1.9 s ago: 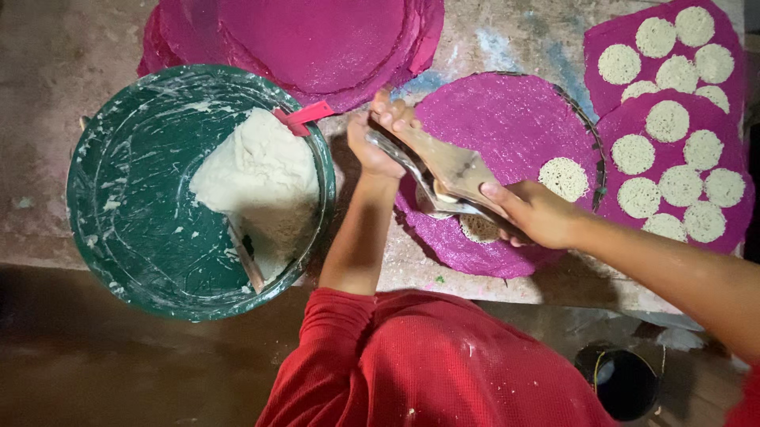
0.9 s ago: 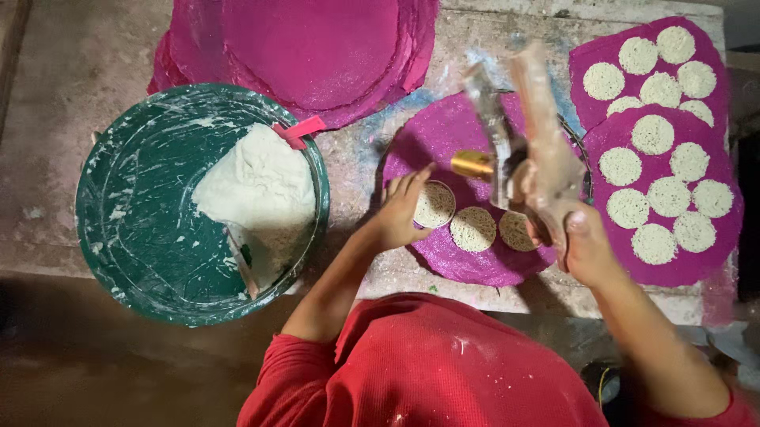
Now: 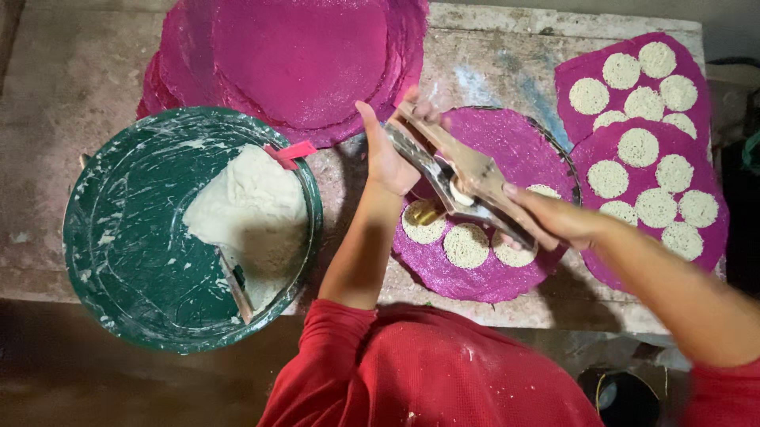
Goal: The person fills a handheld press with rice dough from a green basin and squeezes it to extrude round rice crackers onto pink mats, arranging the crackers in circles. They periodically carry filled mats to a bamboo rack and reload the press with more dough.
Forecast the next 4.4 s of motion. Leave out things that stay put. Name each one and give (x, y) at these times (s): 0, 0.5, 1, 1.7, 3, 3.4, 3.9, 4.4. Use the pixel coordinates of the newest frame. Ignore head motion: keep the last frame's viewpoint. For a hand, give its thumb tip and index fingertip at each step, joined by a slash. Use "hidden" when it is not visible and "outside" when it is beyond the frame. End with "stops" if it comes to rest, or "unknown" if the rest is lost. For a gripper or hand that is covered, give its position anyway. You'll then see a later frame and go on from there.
wooden dough press with brass nozzle: (463, 181) (429, 167) (429, 149) (451, 138) (577, 164) (597, 187) (454, 358) (306, 395)
thin white ring mold: (430, 177) (430, 178) (429, 179) (429, 179) (429, 177) (470, 184) (480, 193) (480, 193)
left hand: (358, 105)/(414, 101) (327, 111)/(356, 126) (326, 85)/(355, 104) (358, 79)/(382, 93) (441, 198)/(414, 137) (477, 215)/(467, 137) (434, 378)/(463, 341) (260, 347)/(275, 334)
right hand: (514, 186)/(500, 216) (467, 162)/(482, 195) (464, 150)/(479, 173) (492, 134)/(512, 167) (602, 210)/(554, 216) (615, 233)/(570, 225) (509, 365)/(520, 299) (350, 408)/(365, 362)

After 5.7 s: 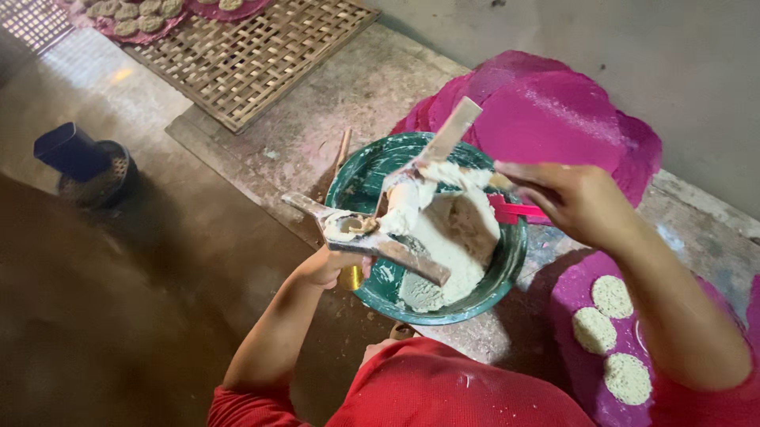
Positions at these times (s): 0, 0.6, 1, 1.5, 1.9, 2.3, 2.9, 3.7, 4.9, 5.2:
wooden dough press with brass nozzle: (380, 223) (395, 186) (381, 179) (401, 174) (404, 187) (425, 208) (372, 206) (348, 218) (401, 247) (413, 251)
flat wooden dough spatula: (481, 179) (452, 203) (464, 233) (451, 219) (448, 217) (450, 228) (458, 203) (441, 259) (480, 275) (432, 262)
left hand: (367, 258)/(373, 249) (414, 215)/(417, 211) (402, 199)/(391, 173) (410, 193)/(399, 161) (413, 203)/(404, 171) (419, 220)/(403, 166) (383, 229)/(382, 216) (364, 249)/(355, 210) (410, 255)/(406, 218) (438, 281)/(441, 242)
right hand: (518, 197)/(503, 171) (459, 216)/(463, 197) (478, 245)/(470, 223) (459, 242)/(458, 221) (460, 236)/(453, 219) (465, 238)/(464, 231) (507, 222)/(490, 196) (472, 252)/(469, 247) (496, 281)/(485, 285) (460, 280)/(459, 271)

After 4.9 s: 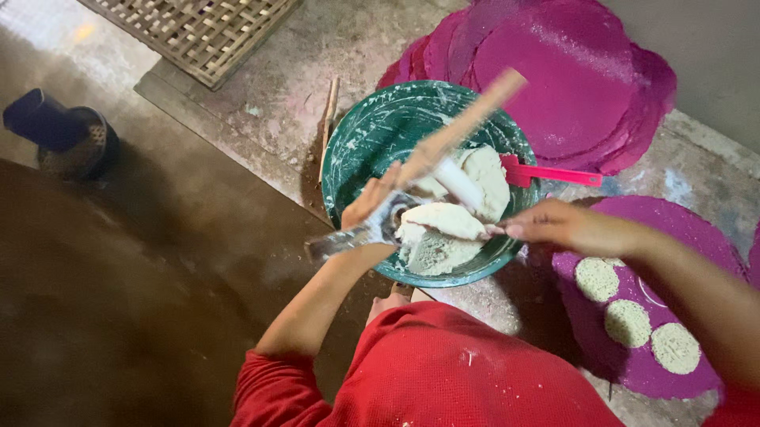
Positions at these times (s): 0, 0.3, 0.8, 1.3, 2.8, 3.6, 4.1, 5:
wooden dough press with brass nozzle: (398, 204) (411, 208) (401, 175) (385, 173) (365, 120) (714, 358) outside (725, 320)
flat wooden dough spatula: (481, 229) (430, 218) (428, 192) (439, 197) (412, 237) (432, 240) stops
left hand: (407, 212)/(402, 173) (438, 238)/(439, 197) (420, 202)/(414, 174) (399, 203)/(393, 160) (390, 147)/(384, 130) (704, 384)/(726, 348) (637, 288)/(661, 283) (693, 205)/(719, 211)
right hand: (499, 235)/(487, 240) (461, 235)/(459, 226) (482, 207)/(477, 196) (498, 213)/(489, 197) (449, 233)/(437, 211) (737, 406)/outside outside/(730, 381) outside/(702, 390)

